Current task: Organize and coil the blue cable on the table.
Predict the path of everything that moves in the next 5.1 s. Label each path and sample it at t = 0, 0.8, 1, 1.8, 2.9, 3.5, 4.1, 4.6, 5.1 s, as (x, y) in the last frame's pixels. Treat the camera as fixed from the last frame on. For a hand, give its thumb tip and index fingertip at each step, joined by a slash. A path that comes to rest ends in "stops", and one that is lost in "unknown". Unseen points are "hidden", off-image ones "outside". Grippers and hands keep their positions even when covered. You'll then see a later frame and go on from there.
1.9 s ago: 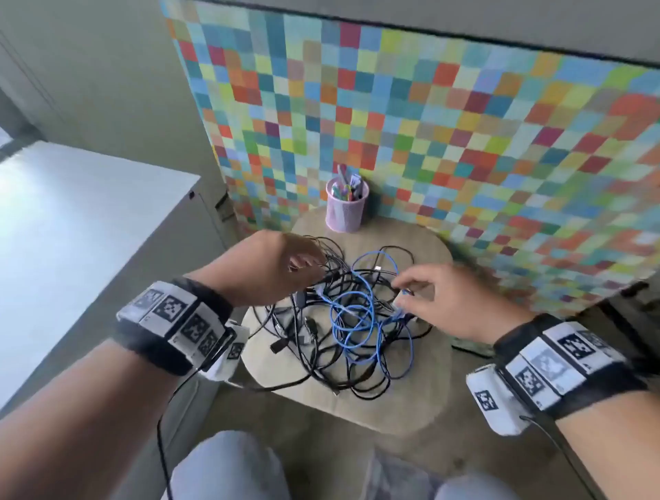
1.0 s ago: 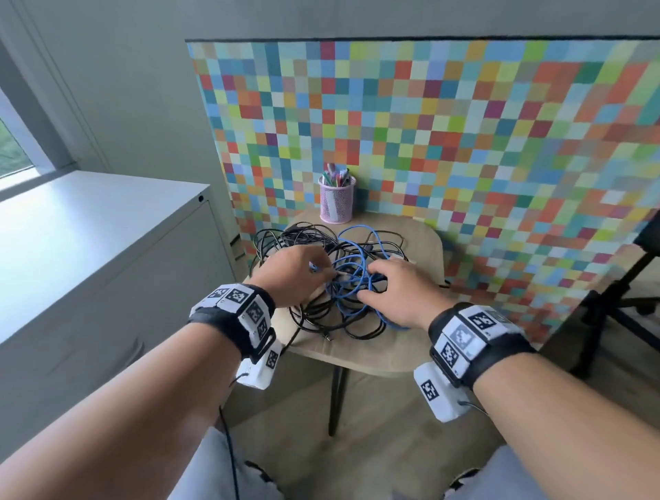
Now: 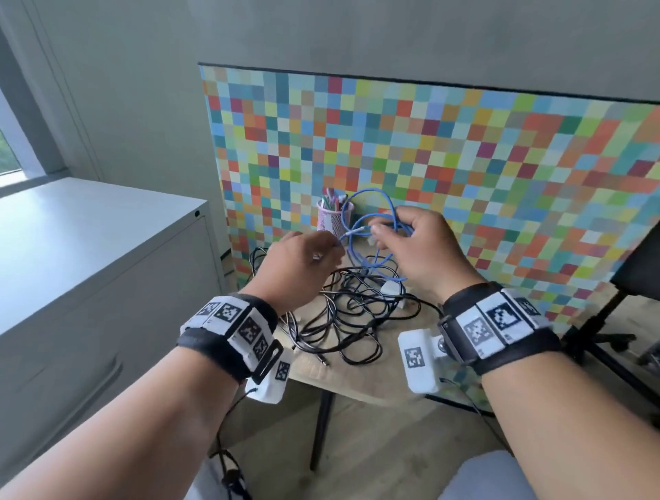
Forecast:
blue network cable: (369, 231) (369, 252) (353, 265) (371, 281) (365, 289) (351, 294) (351, 274) (341, 282) (348, 287)
left hand: (340, 246)/(342, 255) (344, 243)/(350, 248) (333, 254)/(331, 249) (352, 261)/(362, 258) (377, 304)/(370, 302) (329, 297)/(334, 300) (286, 242)/(300, 257) (307, 242)/(324, 244) (357, 287)/(381, 280)
right hand: (374, 227)/(370, 231) (401, 237)/(369, 247) (392, 256)/(367, 254) (393, 276)/(385, 286) (371, 289)/(381, 249) (383, 287)/(388, 244) (438, 256)/(429, 264) (427, 262)/(421, 256) (366, 287)/(365, 259)

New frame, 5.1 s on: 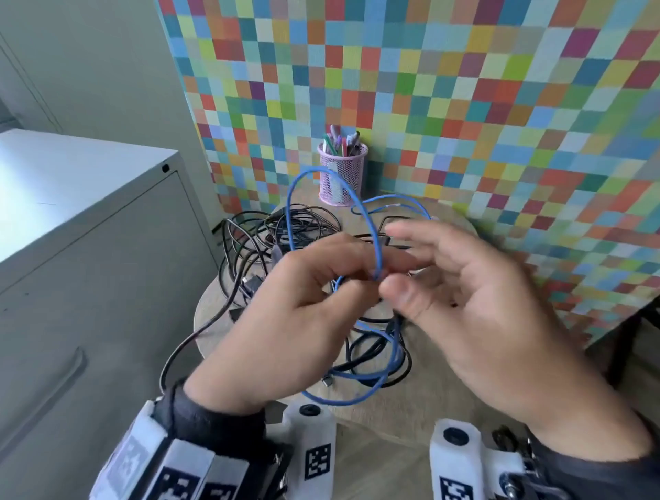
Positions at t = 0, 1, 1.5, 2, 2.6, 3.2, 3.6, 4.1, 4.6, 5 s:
blue network cable: (356, 283) (357, 285) (310, 231) (355, 236) (362, 264) (362, 257) (375, 282) (368, 277) (382, 279) (391, 297)
left hand: (373, 279)/(414, 266) (347, 268)/(348, 293) (265, 217)/(307, 198) (276, 225)/(297, 218) (337, 251)/(335, 253) (301, 246)/(301, 195) (282, 206)/(284, 211) (272, 228)/(289, 233) (306, 218)/(328, 242) (327, 253)/(317, 288)
right hand: (387, 284)/(385, 230) (379, 304)/(374, 309) (373, 313)/(368, 262) (484, 232)/(465, 227) (440, 265)/(429, 269) (474, 245)/(455, 207) (442, 244)/(413, 227) (438, 245)/(407, 227) (425, 252)/(398, 230) (452, 239)/(398, 231)

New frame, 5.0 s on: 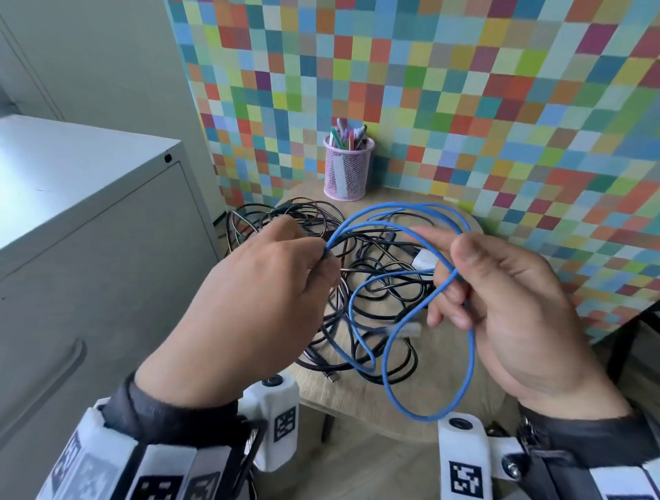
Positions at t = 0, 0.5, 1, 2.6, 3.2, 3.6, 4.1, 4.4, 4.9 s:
blue network cable: (402, 294) (401, 279) (396, 264) (407, 290) (381, 297) (394, 266) (386, 256) (365, 269) (403, 303)
left hand: (338, 248)/(324, 282) (328, 242)/(366, 206) (276, 212)/(320, 209) (373, 206)/(370, 176) (341, 216)/(325, 274) (260, 193)/(321, 177) (211, 163)/(254, 123) (281, 182)/(329, 141) (368, 243)/(401, 241)
right hand: (470, 234)/(411, 226) (447, 251)/(423, 239) (497, 226)/(485, 212) (482, 215)/(475, 184) (399, 347)/(381, 295) (452, 245)/(444, 272) (429, 281)/(413, 257) (385, 301)/(354, 278) (380, 309)/(373, 311)

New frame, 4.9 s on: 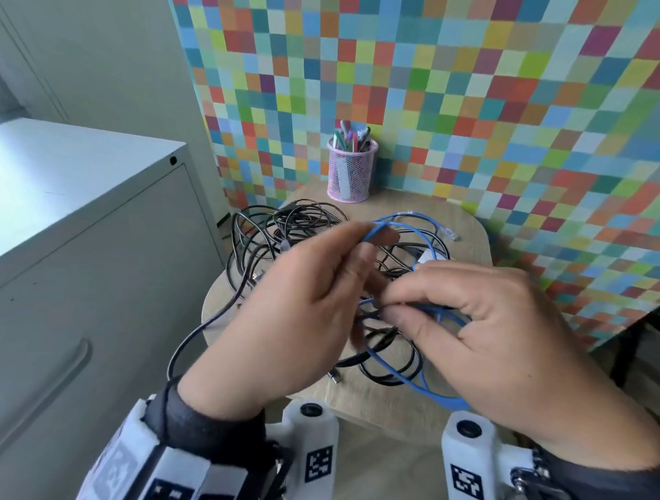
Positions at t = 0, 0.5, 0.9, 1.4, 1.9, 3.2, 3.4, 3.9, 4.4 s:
blue network cable: (407, 304) (384, 234) (408, 258) (402, 271) (427, 288) (371, 267) (369, 261) (370, 260) (386, 251)
left hand: (372, 244)/(405, 242) (245, 175)/(239, 233) (321, 206)/(327, 257) (362, 221)/(359, 258) (399, 267)/(407, 334) (272, 187)/(302, 203) (230, 176)/(252, 188) (330, 203)/(355, 232) (314, 201)/(327, 236)
right hand: (384, 310)/(378, 312) (476, 280)/(446, 256) (469, 247)/(475, 272) (435, 269)/(455, 184) (485, 224)/(459, 236) (426, 267)/(413, 270) (434, 264)/(444, 267) (383, 329)/(389, 357) (399, 285)/(408, 268)

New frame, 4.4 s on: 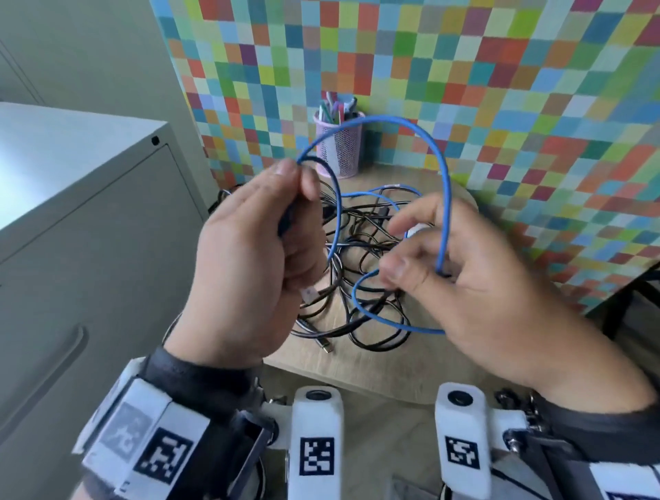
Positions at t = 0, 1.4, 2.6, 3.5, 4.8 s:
blue network cable: (369, 216) (412, 273) (309, 146) (478, 88) (363, 118)
left hand: (294, 169)/(308, 202) (404, 238)/(381, 280) (197, 108)/(206, 129) (407, 84)/(426, 140) (257, 117)/(234, 175)
right hand: (382, 249)/(392, 234) (394, 298)/(401, 292) (445, 180)/(416, 151) (568, 103)/outside (456, 91)/(422, 73)

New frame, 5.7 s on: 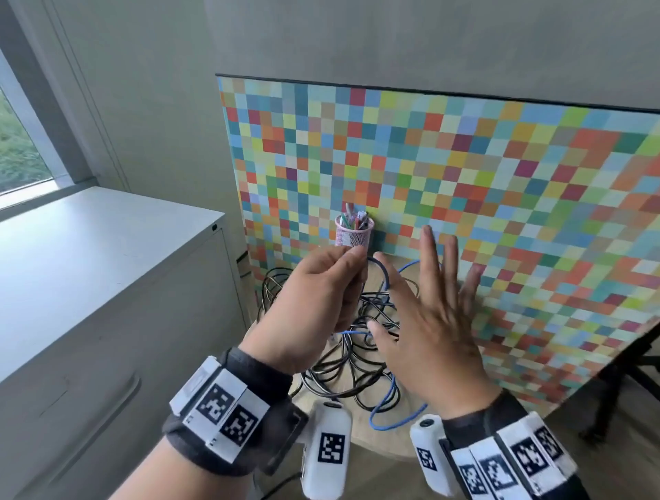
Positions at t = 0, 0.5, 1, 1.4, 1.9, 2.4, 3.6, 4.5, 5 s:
blue network cable: (379, 320) (381, 305) (343, 295) (368, 362) (357, 316) (341, 296) (363, 302) (371, 317) (349, 284)
left hand: (356, 250)/(355, 280) (353, 239)/(362, 275) (342, 251)/(361, 250) (337, 304)/(340, 320) (310, 263)/(326, 280) (318, 255)/(346, 242) (372, 308)/(373, 319) (350, 281)/(346, 313) (292, 247)/(299, 265)
right hand: (371, 322)/(379, 254) (409, 287)/(391, 275) (357, 336)/(348, 332) (385, 321)/(378, 322) (393, 308)/(379, 288) (353, 344)/(339, 316) (345, 359)/(358, 356) (386, 300)/(373, 294) (439, 305)/(423, 318)

